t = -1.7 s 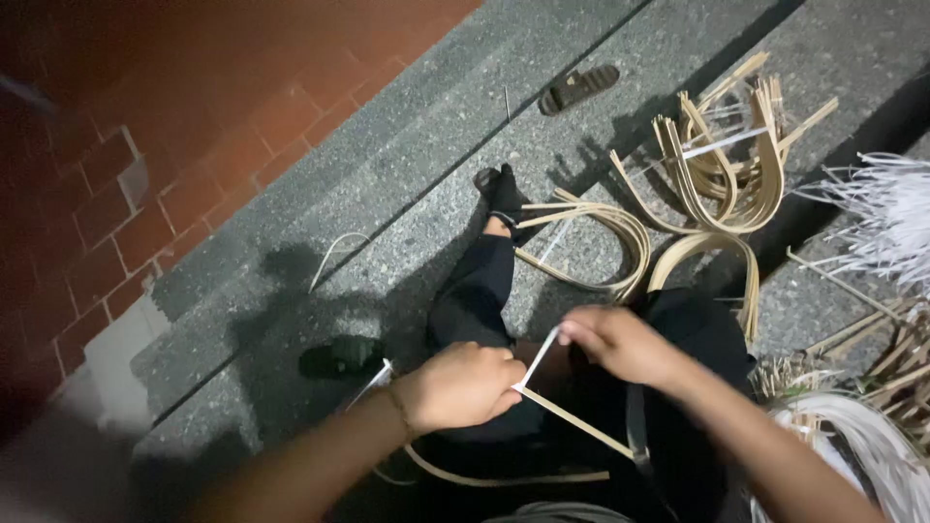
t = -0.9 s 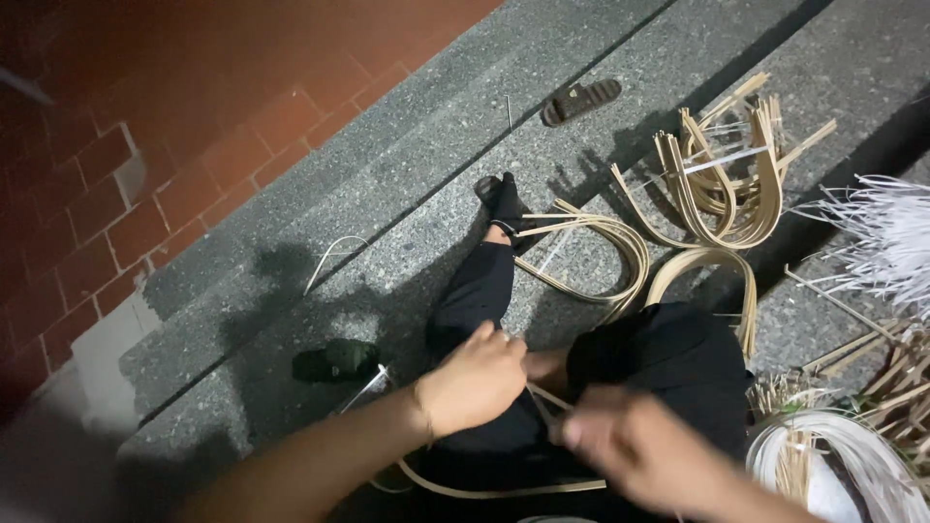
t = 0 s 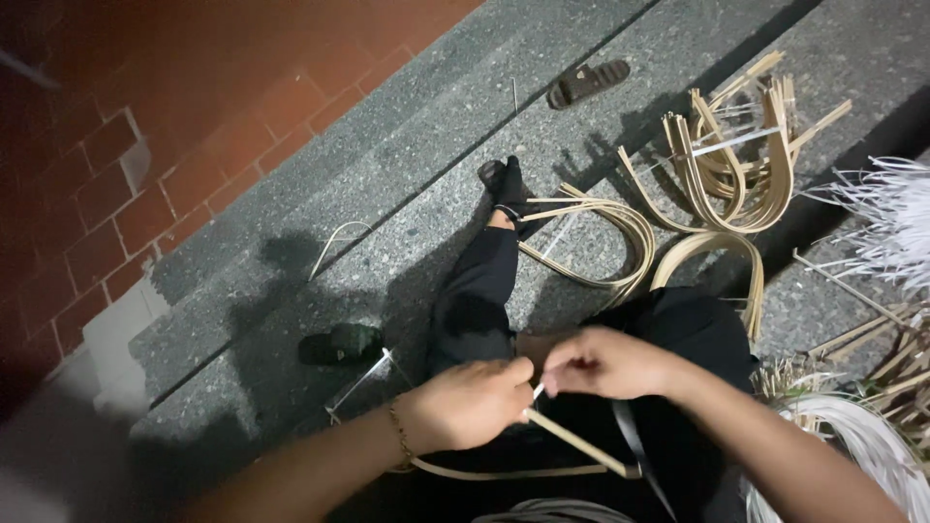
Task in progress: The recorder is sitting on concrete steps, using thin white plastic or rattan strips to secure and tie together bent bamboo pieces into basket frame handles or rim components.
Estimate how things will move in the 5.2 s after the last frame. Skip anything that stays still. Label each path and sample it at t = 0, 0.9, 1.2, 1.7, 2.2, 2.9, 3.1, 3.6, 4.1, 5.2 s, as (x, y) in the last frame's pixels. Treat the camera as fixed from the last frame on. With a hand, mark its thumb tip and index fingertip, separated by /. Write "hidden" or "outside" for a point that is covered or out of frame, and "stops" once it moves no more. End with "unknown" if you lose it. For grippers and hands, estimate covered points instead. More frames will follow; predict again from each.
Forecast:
U-shaped bamboo frame with crossbar: (501, 433) (508, 435) (502, 428) (521, 452) (520, 453) (500, 426) (508, 438) stops
thin white binding strip: (541, 389) (548, 388) (534, 440) (542, 441) (546, 439) (543, 414) (544, 420) (553, 408) (539, 420) (545, 447)
left hand: (522, 423)/(511, 410) (527, 418)/(526, 410) (507, 395)/(544, 362) (534, 456)/(515, 446) (539, 456)/(528, 441) (514, 385)/(506, 384) (531, 431)/(520, 419) (533, 447)/(519, 437) (537, 435)/(519, 426) (532, 412)/(519, 415)
right hand: (553, 387)/(552, 391) (555, 376)/(539, 384) (555, 489)/(534, 485) (552, 429)/(552, 445) (550, 424)/(559, 447) (587, 442)/(556, 432) (543, 432)/(533, 437) (562, 410)/(556, 416) (559, 423)/(548, 422) (551, 496)/(533, 493)

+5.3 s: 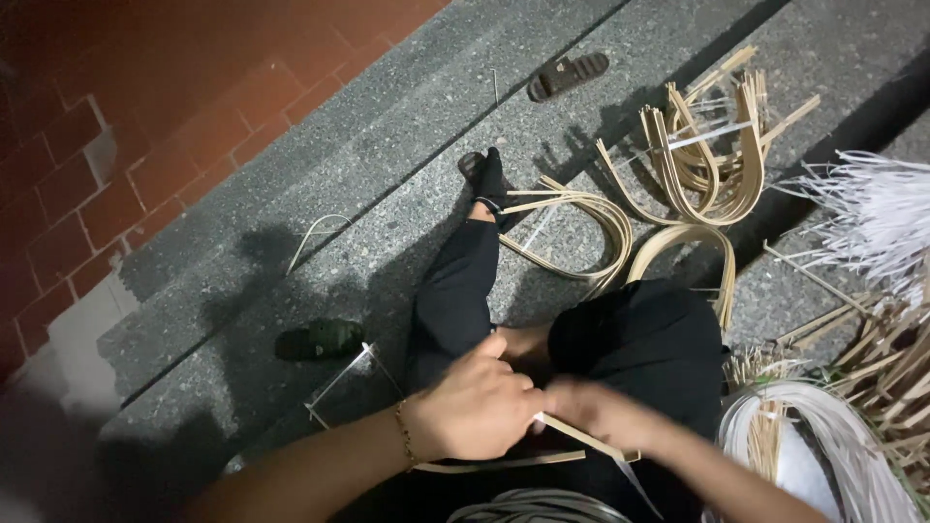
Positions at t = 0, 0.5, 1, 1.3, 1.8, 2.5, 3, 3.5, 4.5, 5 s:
U-shaped bamboo frame with crossbar: (506, 430) (506, 434) (505, 436) (499, 433) (495, 428) (487, 426) (486, 427) (479, 425) stops
thin white binding strip: (543, 421) (549, 385) (543, 419) (585, 426) (545, 383) (534, 440) (541, 405) (545, 390) (535, 439) (550, 420)
left hand: (530, 423)/(524, 420) (532, 442)/(514, 430) (531, 438)/(518, 426) (532, 453)/(521, 438) (530, 434)/(514, 423) (528, 421)/(517, 420) (531, 447)/(521, 437) (532, 425)/(517, 419) (528, 415)/(532, 412) (537, 453)/(520, 436)
right hand: (550, 417)/(545, 427) (562, 377)/(561, 389) (553, 422)/(539, 414) (555, 422)/(545, 430) (560, 365)/(557, 378) (545, 476)/(530, 478) (560, 410)/(550, 417) (571, 388)/(562, 400) (551, 486)/(542, 492) (565, 403)/(568, 420)

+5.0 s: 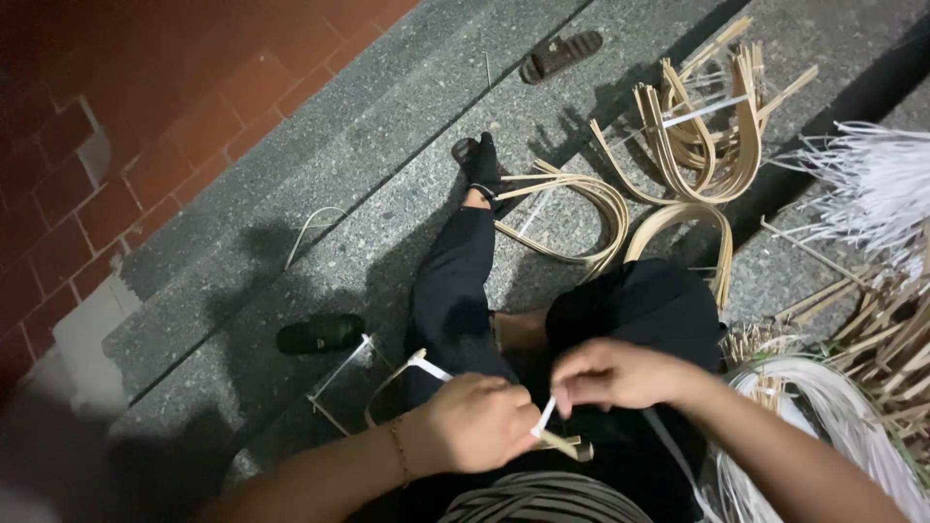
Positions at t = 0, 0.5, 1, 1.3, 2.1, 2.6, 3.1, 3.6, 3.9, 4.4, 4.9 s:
U-shaped bamboo frame with crossbar: (472, 421) (466, 415) (466, 414) (460, 414) (466, 418) (461, 414) (463, 414) (459, 411) (457, 411) (453, 410) (451, 400)
thin white binding strip: (548, 413) (547, 411) (537, 437) (546, 417) (556, 423) (541, 431) (543, 432) (593, 442) (592, 416) (552, 385) (540, 359)
left hand: (535, 447)/(518, 430) (526, 408)/(511, 406) (531, 411)/(522, 411) (525, 414)/(514, 409) (543, 453)/(546, 428) (533, 409)/(521, 403) (538, 430)/(528, 430) (543, 435)/(535, 425) (539, 451)/(525, 439) (536, 414)/(527, 409) (531, 376)/(527, 366)
right hand: (563, 396)/(565, 413) (574, 410)/(566, 421) (554, 482)/(547, 489) (567, 429)/(567, 437) (567, 413)/(566, 435) (559, 477)/(555, 482) (550, 456)/(546, 468) (557, 418)/(545, 415) (564, 411)/(562, 428) (575, 382)/(570, 383) (553, 370)/(536, 352)

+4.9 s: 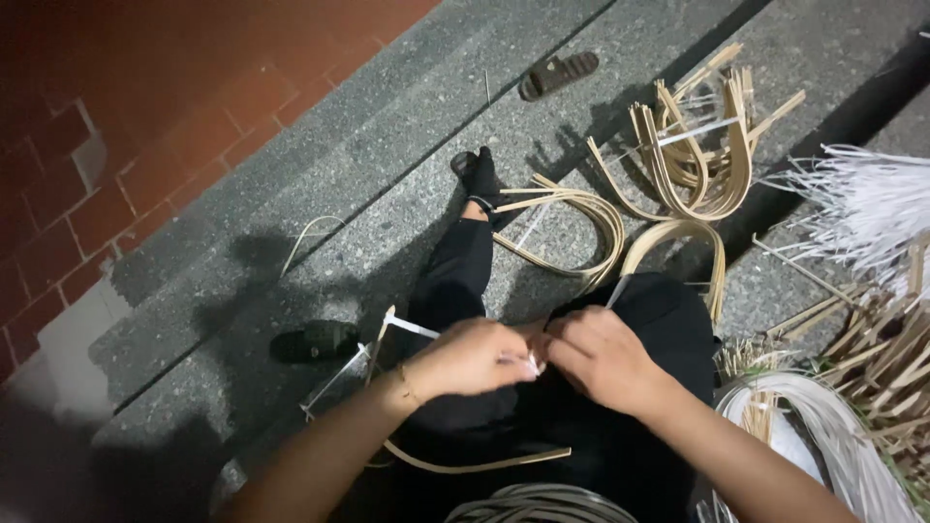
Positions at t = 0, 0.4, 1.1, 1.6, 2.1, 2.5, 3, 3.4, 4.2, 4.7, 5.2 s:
U-shaped bamboo frame with crossbar: (450, 400) (442, 374) (462, 390) (487, 356) (463, 411) stops
thin white binding strip: (541, 360) (434, 302) (464, 416) (453, 420) (484, 318) (541, 280) (537, 425) (551, 314) (540, 425) (558, 315) (546, 406)
left hand: (532, 377)/(527, 367) (512, 324)/(516, 319) (523, 351)/(530, 344) (531, 373)/(531, 362) (538, 380)/(541, 363) (537, 372)/(541, 364) (526, 369)/(530, 362) (537, 375)/(545, 372) (554, 383)/(547, 375) (543, 374)/(543, 369) (545, 374)/(536, 371)
right hand: (553, 371)/(537, 353) (536, 417)/(538, 400) (534, 385)/(526, 347) (552, 367)/(542, 343) (518, 368)/(517, 345) (536, 311)/(545, 320) (545, 429)/(520, 399) (541, 345)/(537, 367) (543, 364)/(553, 400) (553, 343)/(557, 355) (555, 374)/(551, 407)

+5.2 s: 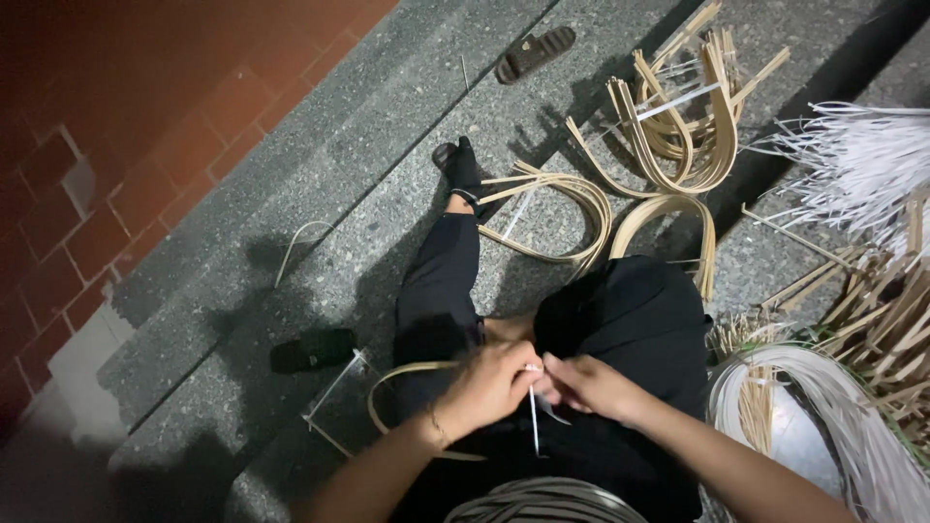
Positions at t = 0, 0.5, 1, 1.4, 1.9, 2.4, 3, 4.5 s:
U-shaped bamboo frame with crossbar: (458, 410) (465, 411) (466, 415) (465, 412) (467, 413) (465, 419) (458, 428) (471, 342)
thin white binding strip: (546, 400) (553, 340) (546, 350) (543, 344) (541, 349) (528, 359) (505, 345) (477, 259)
left hand: (538, 370)/(529, 367) (535, 352)/(532, 345) (532, 352)/(523, 350) (534, 363)/(533, 358) (540, 367)/(536, 362) (526, 368)/(530, 357) (526, 392)/(522, 372) (451, 297)/(455, 283)
right hand: (552, 367)/(552, 400) (563, 351)/(558, 344) (542, 366)/(539, 358) (535, 371)/(531, 332) (536, 345)/(527, 340) (541, 359)/(526, 328) (533, 337)/(528, 362) outside

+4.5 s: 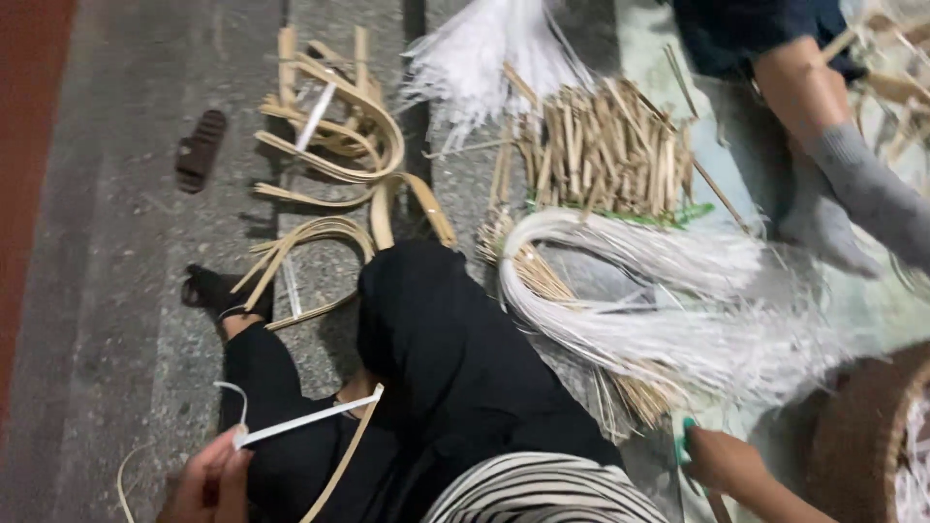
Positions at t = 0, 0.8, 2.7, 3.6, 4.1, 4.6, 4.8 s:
U-shaped bamboo frame with crossbar: (298, 465) (274, 489) (323, 403) outside outside outside hidden
thin white binding strip: (237, 397) (269, 411) hidden hidden hidden hidden hidden
green-handled scissors: (683, 453) (448, 350) hidden hidden hidden hidden hidden
bunch of loose curved bamboo strips: (312, 232) (312, 232) (312, 232) (312, 232) (312, 232) (320, 260) (331, 254)
left hand: (239, 452)/(236, 434) (292, 468)/(287, 450) (176, 445)/(182, 411) outside (277, 461)/(229, 471) (278, 473)/(236, 481) (283, 470)/(248, 479)
right hand: (691, 467)/(695, 447) (491, 389)/(470, 327) (587, 348)/(578, 322) (406, 316)/(394, 295) (321, 320)/(331, 309) (297, 265)/(281, 254) (305, 262)/(314, 262)

